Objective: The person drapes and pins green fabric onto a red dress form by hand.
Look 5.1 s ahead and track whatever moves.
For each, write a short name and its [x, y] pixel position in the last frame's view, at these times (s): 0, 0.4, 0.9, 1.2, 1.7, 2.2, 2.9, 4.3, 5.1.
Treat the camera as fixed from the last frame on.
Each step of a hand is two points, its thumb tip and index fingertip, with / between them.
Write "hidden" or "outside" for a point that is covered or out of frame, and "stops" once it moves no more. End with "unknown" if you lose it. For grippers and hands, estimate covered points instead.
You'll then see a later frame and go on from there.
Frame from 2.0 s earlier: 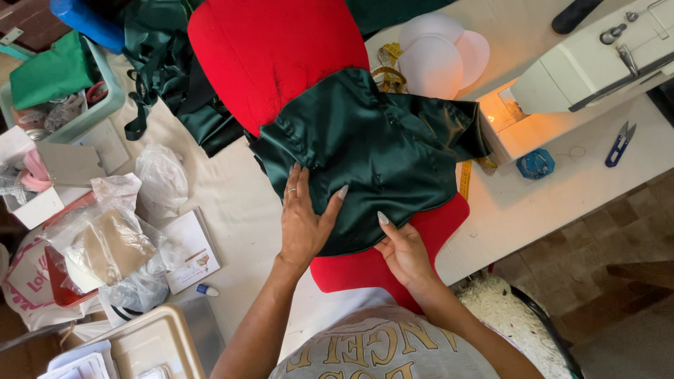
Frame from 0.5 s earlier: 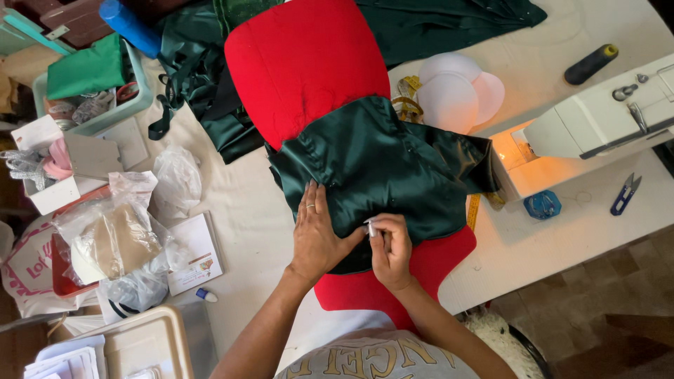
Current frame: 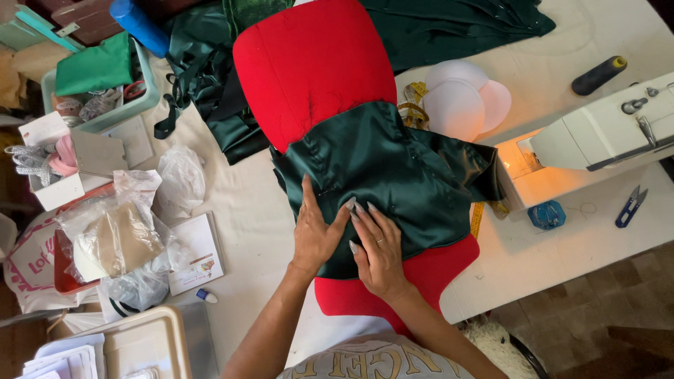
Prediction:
dark green satin bodice: [377, 187] [382, 186] [385, 185] [383, 184] [384, 182] [389, 180] [388, 190] [402, 186] [396, 184]
left hand: [353, 205]/[305, 176] [340, 172]/[291, 160] [361, 221]/[365, 206] [360, 221]/[358, 191] [379, 236]/[360, 193] [375, 266]/[358, 190] [367, 269]/[355, 189] [401, 247]/[359, 193] [401, 248]/[360, 194]
right hand: [353, 244]/[352, 217] [349, 241]/[352, 212] [348, 243]/[352, 216] [363, 240]/[358, 215] [368, 252]/[395, 215] [387, 280]/[387, 258] [383, 299]/[382, 261] [568, 227]/[562, 222] [548, 214]/[547, 204]

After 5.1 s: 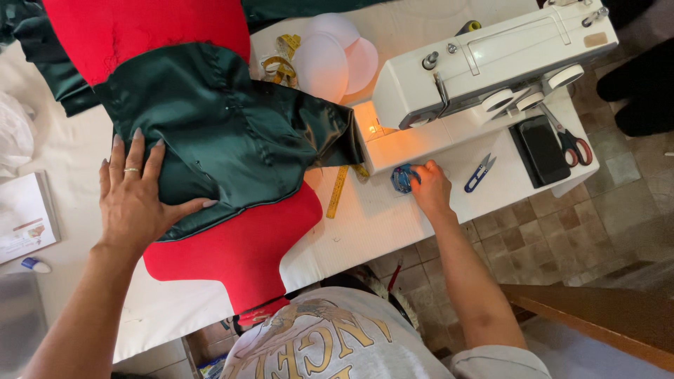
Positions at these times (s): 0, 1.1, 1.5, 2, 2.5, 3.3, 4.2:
dark green satin bodice: [205, 135] [210, 139] [198, 140] [184, 148] [184, 147] [186, 146] [178, 148]
small sewing pin: hidden [418, 166] [351, 177] [206, 199] [212, 201] [223, 203] [221, 193]
right hand: [412, 178]/[412, 168] [421, 169]/[422, 163] [412, 169]/[416, 164] [214, 200]/[210, 196] [217, 201]/[213, 196] [224, 205]/[234, 206] [223, 197]/[235, 200]

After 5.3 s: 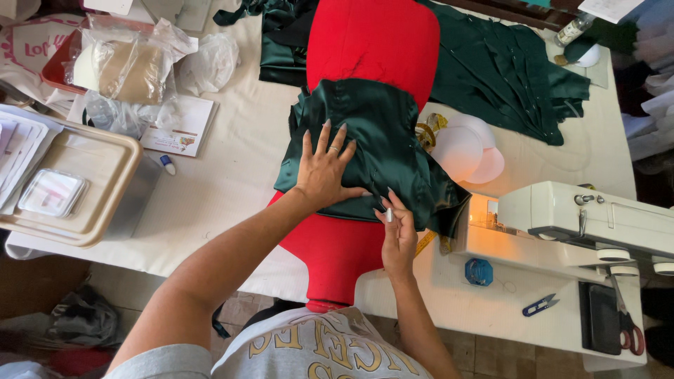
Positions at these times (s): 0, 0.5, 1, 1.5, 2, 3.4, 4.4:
small sewing pin: [384, 203] [365, 204] [362, 202] [359, 206] [357, 212] [357, 203] hidden
left hand: [368, 198]/[354, 143] [353, 212]/[354, 143] [354, 212]/[354, 144] [353, 211]/[354, 145] [349, 212]/[354, 144] [351, 192]/[353, 145] [345, 188]/[353, 145]
right hand: [389, 214]/[384, 214] [369, 214]/[370, 217] [371, 205]/[369, 210] [365, 209]/[368, 215] [362, 213]/[364, 214] [362, 209]/[363, 213] [355, 204]/[354, 205]

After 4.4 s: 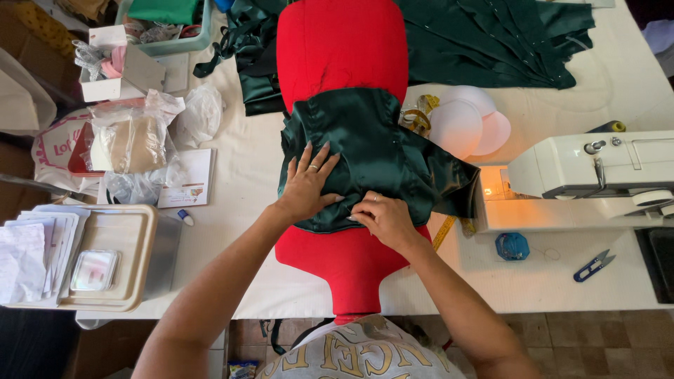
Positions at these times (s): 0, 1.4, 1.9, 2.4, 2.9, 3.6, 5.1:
left hand: [341, 199]/[338, 155] [340, 198]/[338, 155] [339, 199]/[338, 156] [339, 199]/[338, 155] [341, 199]/[339, 155] [340, 199]/[338, 156] [328, 231]/[338, 156]
right hand: [353, 213]/[352, 214] [347, 215]/[355, 217] [345, 214]/[356, 215] [343, 214]/[356, 216] [354, 217]/[353, 221] [352, 212]/[352, 217] [355, 230]/[354, 207]

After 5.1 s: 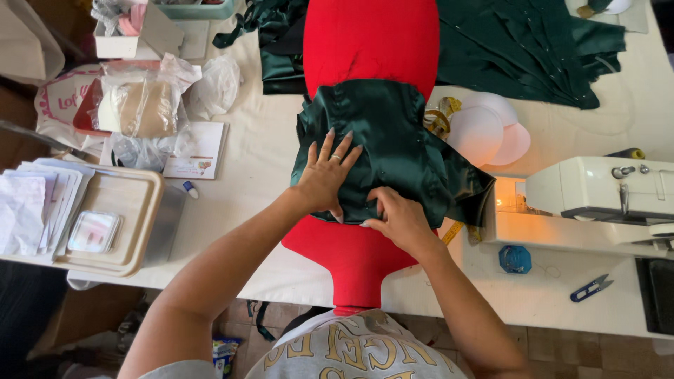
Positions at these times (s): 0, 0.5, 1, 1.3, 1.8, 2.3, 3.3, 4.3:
dark green satin bodice: [379, 156] [372, 158] [357, 152] [354, 153] [342, 155] [335, 161] [338, 161] [342, 158]
left hand: [339, 222]/[359, 147] [336, 217]/[361, 147] [365, 139]/[368, 133] [360, 123]/[364, 107] [321, 224]/[325, 216] [314, 214]/[321, 205] [303, 197]/[311, 195] [294, 181]/[297, 179]
right hand: [368, 224]/[370, 200] [352, 216]/[351, 202] [346, 192]/[349, 184] [319, 207]/[319, 158] [314, 212]/[315, 162] [317, 205]/[319, 160] [317, 224]/[317, 163] [315, 226]/[316, 165]

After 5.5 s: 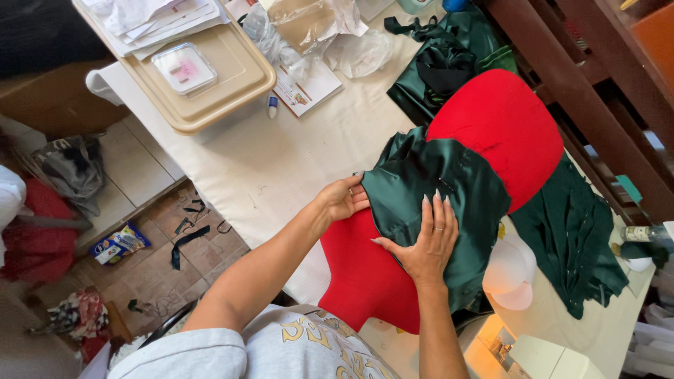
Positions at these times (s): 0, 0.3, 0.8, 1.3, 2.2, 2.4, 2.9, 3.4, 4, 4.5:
dark green satin bodice: [440, 211] [440, 211] [438, 210] [438, 209] [439, 210] [440, 210] [439, 210] [439, 209] [442, 209] [454, 214]
left hand: [365, 173]/[369, 178] [365, 174]/[371, 180] [374, 198]/[373, 198] [379, 212]/[380, 214] [368, 198]/[372, 202] [368, 194]/[373, 197] [373, 202]/[374, 201] [370, 201]/[372, 199] [382, 224]/[379, 223] [382, 220]/[381, 227]
right hand: [373, 240]/[425, 200] [374, 240]/[426, 199] [375, 239]/[427, 198] [376, 239]/[429, 197] [380, 233]/[430, 197] [381, 232]/[430, 196] [380, 233]/[430, 197] [380, 233]/[431, 196] [378, 237]/[431, 196] [393, 230]/[437, 196]

